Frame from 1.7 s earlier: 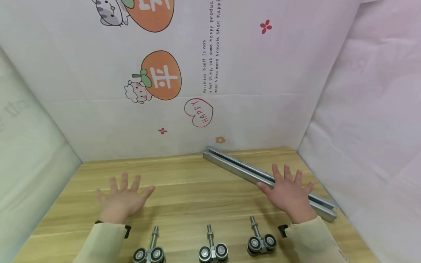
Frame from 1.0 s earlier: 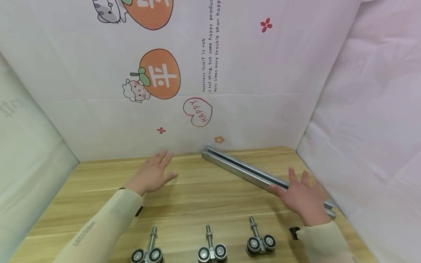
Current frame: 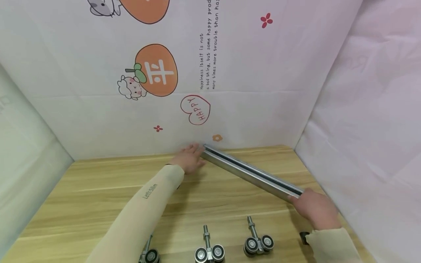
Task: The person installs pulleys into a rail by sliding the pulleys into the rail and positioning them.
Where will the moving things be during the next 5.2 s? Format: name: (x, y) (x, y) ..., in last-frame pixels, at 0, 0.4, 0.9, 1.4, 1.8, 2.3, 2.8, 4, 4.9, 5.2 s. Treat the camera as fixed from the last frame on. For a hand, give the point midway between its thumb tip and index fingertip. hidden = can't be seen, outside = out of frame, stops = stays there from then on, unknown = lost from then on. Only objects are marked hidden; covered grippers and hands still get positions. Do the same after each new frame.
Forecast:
silver metal channel rail: (259, 178) (260, 177) (260, 179) (260, 177) (260, 178) (260, 177) (252, 173) (232, 166) (215, 162) (212, 162)
left hand: (208, 155) (214, 156) (217, 156) (215, 158) (215, 156) (213, 155) (205, 157) (191, 159) (175, 160) (172, 161)
right hand: (300, 200) (301, 201) (302, 202) (303, 197) (304, 194) (304, 192) (298, 184) (278, 170) (261, 163) (257, 161)

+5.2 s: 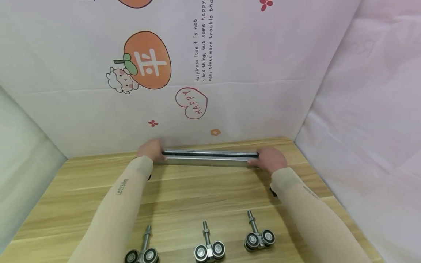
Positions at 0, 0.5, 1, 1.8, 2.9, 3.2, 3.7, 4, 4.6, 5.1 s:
silver metal channel rail: (210, 158) (206, 158) (203, 158) (198, 160) (191, 169) (191, 172) stops
left hand: (169, 158) (165, 160) (162, 160) (155, 165) (141, 177) (139, 179) (143, 182) (143, 181) (141, 177) (138, 173)
right hand: (257, 157) (253, 155) (250, 155) (245, 156) (240, 165) (240, 167) (240, 169) (240, 169) (241, 166) (260, 163)

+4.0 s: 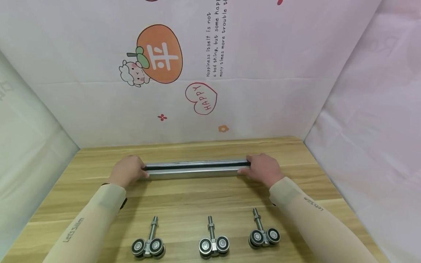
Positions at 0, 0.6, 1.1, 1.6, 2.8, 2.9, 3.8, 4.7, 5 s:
four-wheel metal pulley with bolt: (263, 233) (263, 233) (263, 233) (263, 233) (264, 234) (264, 234) (261, 218) (260, 215) (260, 215)
left hand: (151, 174) (149, 170) (146, 167) stops
right hand: (247, 167) (248, 164) (268, 161) (268, 190) (257, 215) (257, 216) (258, 201) (259, 195) (259, 195)

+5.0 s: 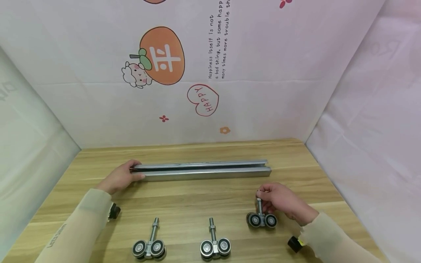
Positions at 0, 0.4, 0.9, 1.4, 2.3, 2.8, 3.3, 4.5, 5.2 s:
four-wheel metal pulley with bolt: (261, 216) (261, 213) (260, 209) (260, 205) (258, 205) (258, 204) (259, 205) (274, 197) (282, 190)
right hand: (261, 197) (262, 193) (262, 189) (263, 189) (263, 196) (263, 195) (265, 194) (282, 184) (290, 179)

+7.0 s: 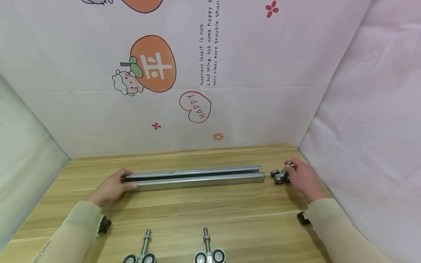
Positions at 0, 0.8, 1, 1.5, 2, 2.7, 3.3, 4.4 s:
four-wheel metal pulley with bolt: (281, 175) (271, 174) (271, 174) (271, 173) (269, 173) (266, 173) (263, 172) (252, 171)
right hand: (289, 164) (279, 164) (279, 163) (280, 161) (276, 162) (271, 160) (269, 162) (258, 162)

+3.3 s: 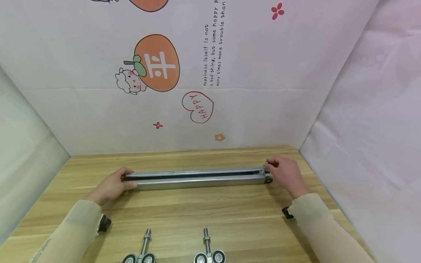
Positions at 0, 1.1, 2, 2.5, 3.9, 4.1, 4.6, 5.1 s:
four-wheel metal pulley with bolt: (264, 174) (253, 172) (239, 173) (232, 173) (216, 175) (213, 175) (207, 175) (201, 176)
right hand: (270, 163) (259, 164) (244, 164) (238, 164) (220, 165) (217, 166) (211, 167) (208, 169)

